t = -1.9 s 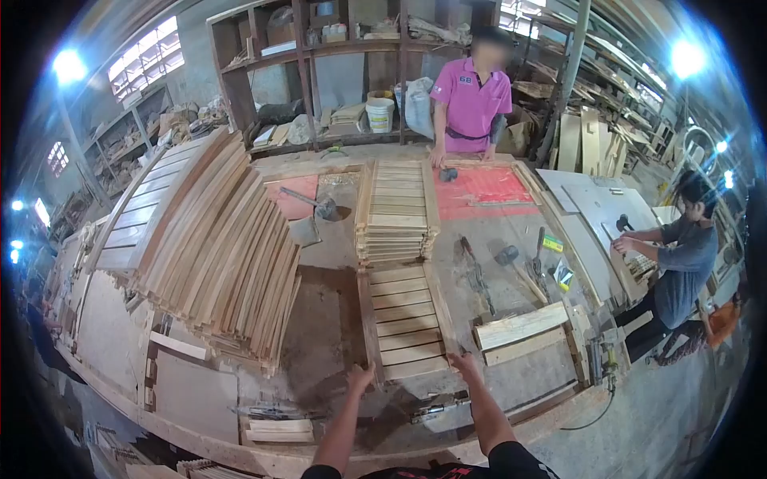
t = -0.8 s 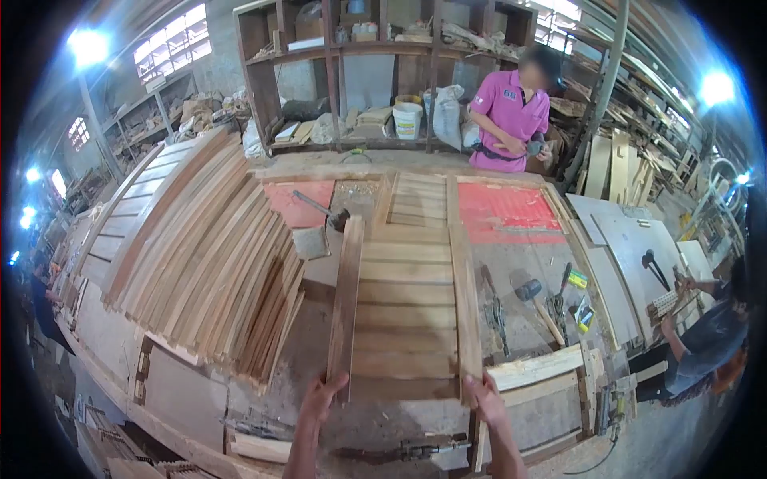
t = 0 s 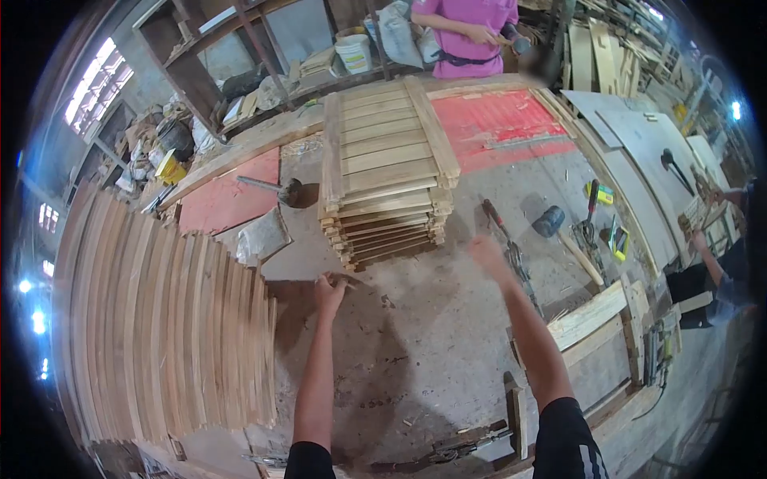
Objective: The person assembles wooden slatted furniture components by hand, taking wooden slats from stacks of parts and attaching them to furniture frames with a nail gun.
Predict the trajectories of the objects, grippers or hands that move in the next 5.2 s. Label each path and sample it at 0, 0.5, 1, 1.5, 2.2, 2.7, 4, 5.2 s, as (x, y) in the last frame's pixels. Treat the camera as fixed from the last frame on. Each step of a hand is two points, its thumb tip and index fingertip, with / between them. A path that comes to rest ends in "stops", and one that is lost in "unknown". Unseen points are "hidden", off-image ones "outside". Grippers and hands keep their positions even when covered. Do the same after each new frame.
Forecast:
slatted wooden panel: (383, 141) (383, 141) (382, 149) (402, 204) (443, 331) (454, 358) (615, 390) (588, 388)
stack of slatted wooden panels: (387, 186) (384, 184) (385, 179) (401, 230) (433, 345) (431, 354) stops
metal toggle clamp: (461, 448) (461, 448) (461, 448) (461, 448) (461, 448) (461, 448) (461, 448) (442, 446)
left hand: (343, 279)/(330, 274) (360, 264)/(338, 251) (359, 267)/(342, 261) (375, 329)/(358, 323) (403, 445)/(385, 441) outside (579, 425)/(568, 425) (392, 470)/(386, 471)
right hand: (466, 248)/(471, 243) (442, 244)/(447, 237) (446, 244)/(447, 241) (457, 309)/(466, 307) (488, 419)/(496, 411) (534, 386)/(540, 376) (624, 422)/(623, 408) (612, 402)/(615, 394)

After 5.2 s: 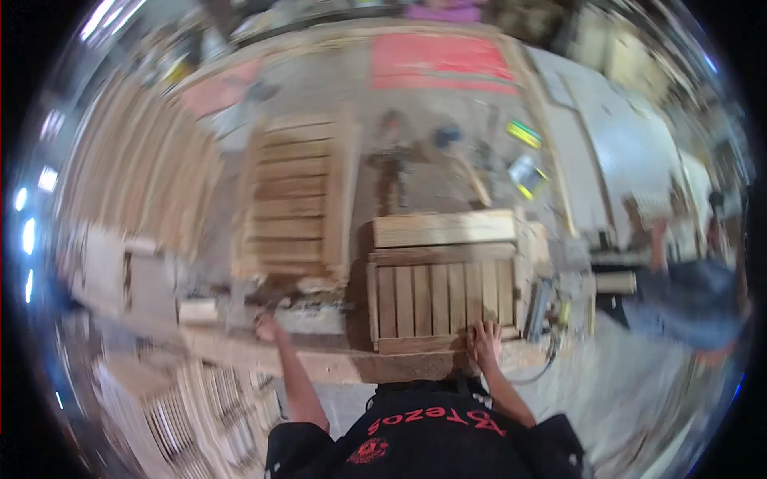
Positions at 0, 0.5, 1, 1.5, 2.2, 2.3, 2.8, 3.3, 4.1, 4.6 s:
red-handled toggle clamp: (399, 171) (399, 171) (399, 171) (399, 171) (399, 171) (399, 171) (399, 171) (399, 171) (386, 170) (406, 156)
metal toggle clamp: (306, 308) (316, 302) (339, 302) (351, 300) (298, 308) (294, 309) (312, 307) (312, 299) hidden hidden
left hand: (261, 315)/(259, 318) (234, 316)/(251, 316) (322, 318)/(319, 325) (338, 303)/(334, 311) (262, 294)/(264, 309) (259, 294)/(260, 310) (312, 297)/(313, 306) (335, 296)/(332, 304) (389, 105)/(376, 109) (410, 112)/(415, 119)
right hand: (472, 331)/(477, 325) (474, 330)/(480, 326) (476, 332)/(483, 329) (477, 330)/(483, 326) (374, 338)/(368, 320) (355, 330)/(348, 305) (457, 330)/(456, 323) (539, 370)/(538, 369) (491, 87)/(485, 95) (509, 111)/(495, 136)

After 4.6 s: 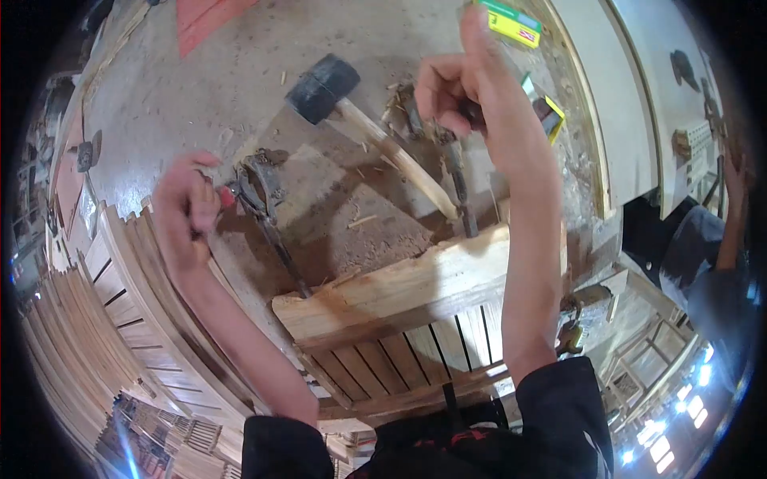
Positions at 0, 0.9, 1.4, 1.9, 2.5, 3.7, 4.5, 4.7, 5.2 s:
pneumatic nail gun: (578, 317) (578, 317) (578, 317) (578, 317) (549, 365) (479, 381) (368, 390) (332, 392) (383, 428)
red-handled toggle clamp: (252, 194) (257, 184) (259, 211) stops
dark red-handled toggle clamp: (437, 132) (430, 112) (437, 117) (428, 134) stops
metal toggle clamp: hidden hidden hidden hidden (278, 410) (276, 408) (267, 423) (264, 422) (260, 415)
left hand: (169, 165)/(197, 158) (198, 263)/(228, 239) (254, 258)/(250, 248) (304, 428)/(307, 424) (288, 404)/(284, 399) (276, 401)/(275, 399) (271, 413)/(271, 407) (271, 414)/(269, 409) (274, 411)/(268, 402)
right hand: (489, 13)/(440, 113) (506, 152)/(466, 178) (469, 171)/(462, 181) (603, 329)/(612, 321) (569, 355)/(566, 349) (468, 384)/(474, 385) (363, 398)/(371, 395) (331, 400)/(339, 397) (396, 443)/(396, 432)

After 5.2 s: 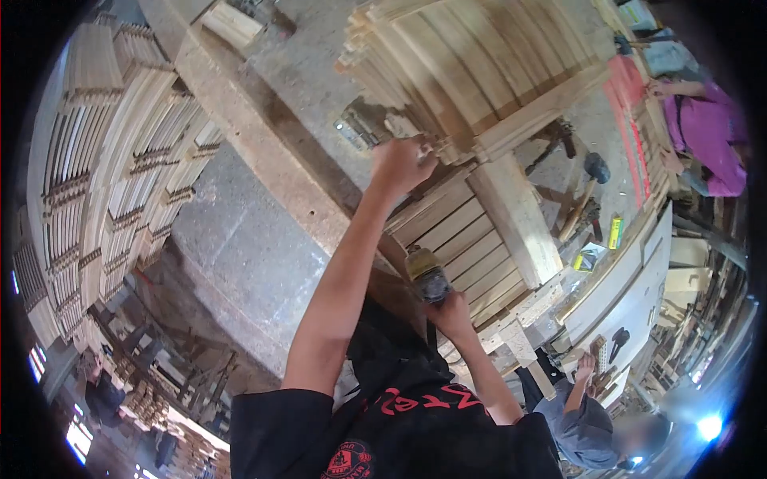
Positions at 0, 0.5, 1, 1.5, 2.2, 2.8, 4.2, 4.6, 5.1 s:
pneumatic nail gun: (429, 278) (401, 282) (395, 280) (423, 308) (447, 335) (463, 352) (505, 354) stops
metal toggle clamp: (366, 129) (362, 130) (369, 136) (372, 142) (382, 145) (388, 152) (363, 128) stops
left hand: (432, 156)/(424, 146) (431, 156)/(423, 148) (431, 152)/(422, 148) (429, 149)/(419, 144) (418, 142)/(417, 138) (414, 138)/(414, 142) (565, 135)/(560, 160) (703, 265)/(693, 261) (407, 225)/(405, 207)
right hand: (425, 302)/(438, 291) (402, 308)/(418, 278) (402, 305)/(418, 276) (427, 330)/(445, 303) (449, 357)/(467, 337) (467, 372)/(480, 356) (553, 256)/(550, 249) (532, 254)/(551, 250) (545, 274)/(556, 269)

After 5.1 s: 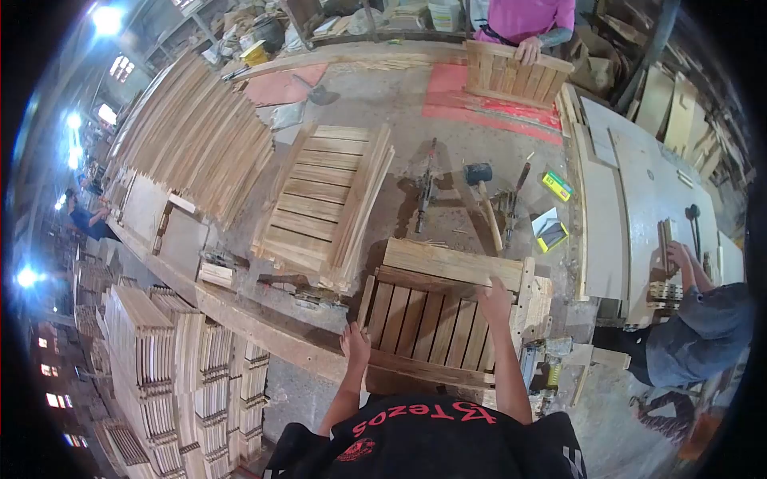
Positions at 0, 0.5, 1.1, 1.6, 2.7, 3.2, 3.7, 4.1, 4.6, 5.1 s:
slatted wooden panel: (429, 326) (433, 315) (406, 327) (115, 140) (148, 100) stops
slatted wooden panel: (318, 195) (318, 195) (318, 195) (318, 195) (318, 195) (318, 195) (320, 197) (391, 293) (432, 325) (430, 327)
left hand: (364, 334)/(355, 324) (395, 331)/(368, 321) (346, 363)/(350, 357) (63, 234)/(66, 228) (126, 136)/(122, 126) (118, 139)/(110, 132) (280, 302)/(301, 300) (292, 319)/(306, 309) (380, 307)/(368, 316) (364, 327)/(360, 317)
right hand: (479, 289)/(494, 276) (485, 355)/(500, 343) (524, 347)/(523, 340) (349, 309)/(356, 308) (317, 313)/(319, 313) (332, 271)/(348, 274) (329, 243)/(352, 241) (391, 391)/(400, 379) (448, 373)/(455, 367) (447, 369)/(454, 363)

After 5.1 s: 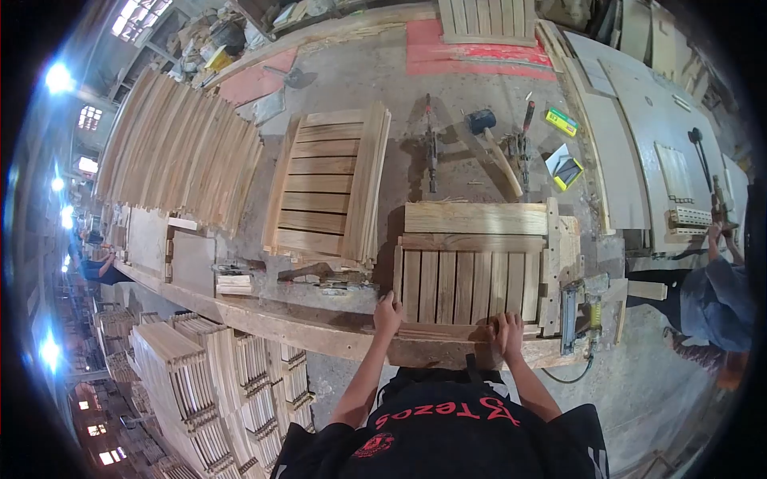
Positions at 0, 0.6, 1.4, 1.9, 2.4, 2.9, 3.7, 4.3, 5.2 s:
pneumatic nail gun: (581, 311) (581, 311) (581, 311) (581, 311) hidden hidden (573, 312) (551, 274) (470, 257)
red-handled toggle clamp: (431, 144) (431, 144) (431, 144) (429, 125) (432, 147) (424, 154) (430, 156) stops
dark red-handled toggle clamp: (523, 144) (523, 144) (523, 144) (523, 144) (521, 164) (523, 153) stops
metal toggle clamp: (333, 283) (322, 283) (356, 272) hidden hidden hidden (365, 275) (358, 275) (340, 279)
left hand: (399, 302)/(392, 292) (266, 274)/(280, 275) (371, 281)/(368, 289) (446, 106)/(438, 104) (418, 107)/(420, 121) (426, 155)/(426, 158) (364, 275)/(361, 277) (346, 271)/(350, 277) (348, 269)/(350, 276)
right hand: (492, 328)/(498, 321) (491, 325)/(499, 318) (494, 327)/(501, 320) (543, 139)/(548, 137) (513, 105)/(516, 123) (525, 152)/(524, 157) (583, 288)/(579, 292) (546, 264)/(546, 270) (465, 256)/(469, 260)

